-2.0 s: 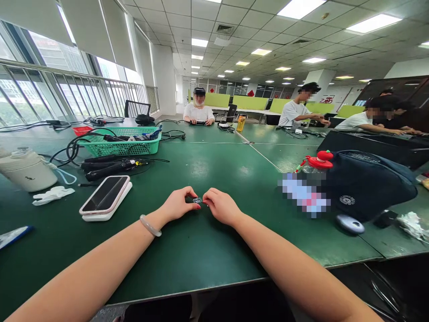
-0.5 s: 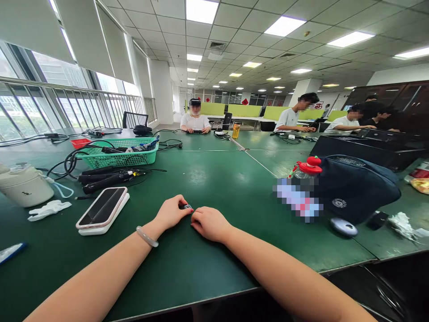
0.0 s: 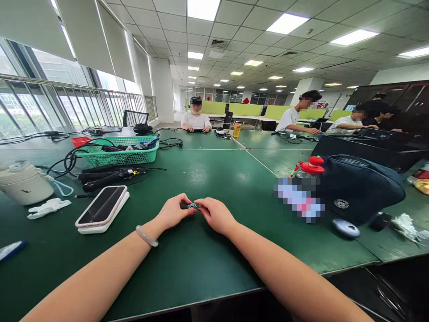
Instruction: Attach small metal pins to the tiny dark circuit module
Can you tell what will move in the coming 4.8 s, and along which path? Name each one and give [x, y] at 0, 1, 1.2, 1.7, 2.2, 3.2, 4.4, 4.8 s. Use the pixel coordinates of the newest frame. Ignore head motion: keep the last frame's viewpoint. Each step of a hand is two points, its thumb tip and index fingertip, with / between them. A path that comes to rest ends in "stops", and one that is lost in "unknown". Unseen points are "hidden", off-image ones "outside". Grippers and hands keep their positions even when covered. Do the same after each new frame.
small metal pin: hidden hidden hidden hidden hidden [207, 217] [208, 206] hidden
left hand: [196, 210]/[190, 206] [198, 211]/[192, 206] [198, 209]/[191, 205] [196, 209]/[190, 205] [197, 206]/[190, 203] [199, 214]/[195, 208] [200, 219]/[194, 212] [199, 220]/[195, 212]
right hand: [201, 208]/[194, 206] [200, 205]/[195, 206] [200, 205]/[195, 207] [199, 207]/[193, 208] [201, 206]/[197, 201] [216, 211]/[213, 211] [213, 206]/[212, 209] [202, 212]/[201, 213]

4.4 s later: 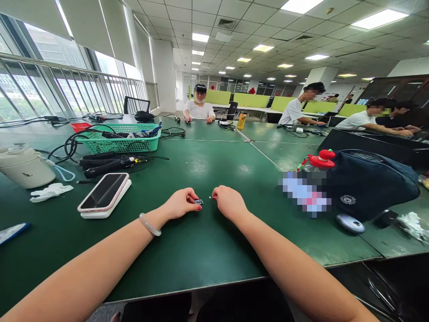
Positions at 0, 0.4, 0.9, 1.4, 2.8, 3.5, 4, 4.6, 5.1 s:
left hand: [202, 209]/[196, 201] [202, 209]/[197, 202] [202, 207]/[197, 200] [202, 202]/[203, 197] [153, 186]/[157, 184] [201, 193]/[207, 192] [204, 197]/[208, 196] [199, 191]/[201, 192] [196, 189]/[198, 189]
right hand: [216, 197]/[214, 199] [205, 202]/[203, 203] [206, 198]/[202, 197] [200, 204]/[204, 202] [205, 200]/[203, 203] [200, 205]/[204, 201] [198, 211]/[201, 204] [204, 202]/[202, 203] [206, 196]/[200, 197]

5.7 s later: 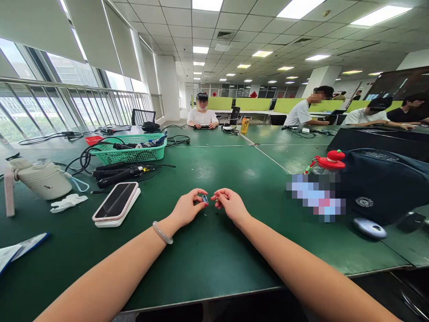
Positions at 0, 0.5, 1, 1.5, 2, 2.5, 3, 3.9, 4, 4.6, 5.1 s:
small metal pin: hidden hidden hidden hidden hidden hidden hidden hidden [227, 214] [218, 215] [217, 215]
left hand: [207, 204]/[207, 196] [211, 207]/[212, 196] [211, 208]/[213, 190] [211, 207]/[211, 185] [209, 205]/[206, 178] [211, 208]/[208, 180] [210, 211]/[215, 187] [205, 202]/[207, 197] [207, 206]/[211, 200] stops
right hand: [216, 193]/[215, 195] [211, 197]/[213, 201] [210, 199]/[211, 202] [210, 200]/[211, 202] [210, 199]/[213, 203] [209, 201]/[210, 203] [208, 205]/[211, 209] [225, 216]/[231, 214] [228, 219]/[230, 216] [221, 211]/[222, 214] [215, 201]/[215, 204]

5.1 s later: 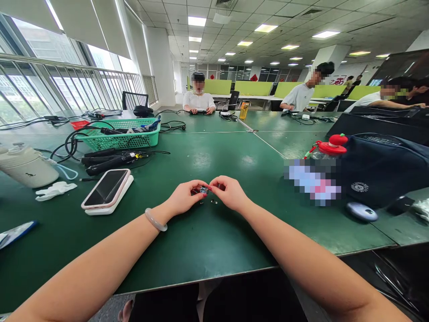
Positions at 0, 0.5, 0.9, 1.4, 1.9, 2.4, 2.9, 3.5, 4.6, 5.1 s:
tiny dark circuit module: [204, 191] [203, 191] [201, 189] [198, 186] [200, 189] [202, 192] [202, 194] [195, 180] [201, 186] [201, 187]
small metal pin: [202, 203] [202, 203] [202, 203] [203, 196] [205, 190] hidden hidden hidden hidden hidden
left hand: [205, 195]/[208, 188] [208, 196]/[207, 189] [204, 194]/[203, 187] [200, 191]/[200, 185] [203, 193]/[202, 187] [207, 200]/[206, 193] [207, 201]/[206, 194] [200, 183]/[199, 178] [204, 192]/[202, 185] [204, 193]/[204, 185]
right hand: [210, 187]/[210, 190] [206, 189]/[208, 190] [216, 197]/[216, 198] [202, 202]/[204, 203] [208, 191]/[207, 193] [207, 191]/[205, 192] [206, 194]/[208, 193] [215, 200]/[215, 199] [207, 191]/[208, 193] [207, 189]/[208, 192]

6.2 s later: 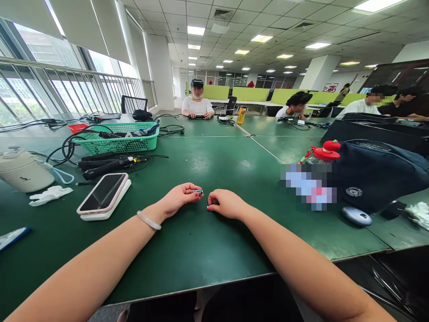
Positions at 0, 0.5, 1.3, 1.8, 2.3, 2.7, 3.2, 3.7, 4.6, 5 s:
right hand: [209, 209]/[211, 207] [209, 207]/[210, 207] [212, 203]/[207, 205] [207, 206]/[204, 203] [207, 203]/[206, 202] [212, 199]/[206, 202] [216, 196]/[213, 198] [216, 199]/[213, 199] [216, 199]/[215, 202] [212, 191]/[211, 195]

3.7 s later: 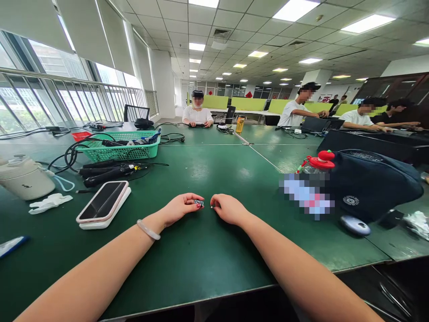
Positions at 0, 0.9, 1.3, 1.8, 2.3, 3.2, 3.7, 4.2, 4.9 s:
tiny dark circuit module: [199, 203] [199, 204] [200, 204] [200, 206] [199, 201] [174, 192] hidden hidden hidden
left hand: [202, 207]/[203, 200] [202, 208]/[202, 203] [204, 210]/[202, 204] [203, 213]/[203, 206] [202, 206]/[204, 198] [177, 195]/[180, 190] unknown
right hand: [215, 207]/[212, 207] [215, 207]/[215, 210] [212, 200]/[211, 203] [206, 204]/[205, 205] [205, 204]/[205, 200] [202, 203]/[205, 205] [205, 202]/[207, 205] [207, 202]/[208, 206] [206, 207]/[207, 207]

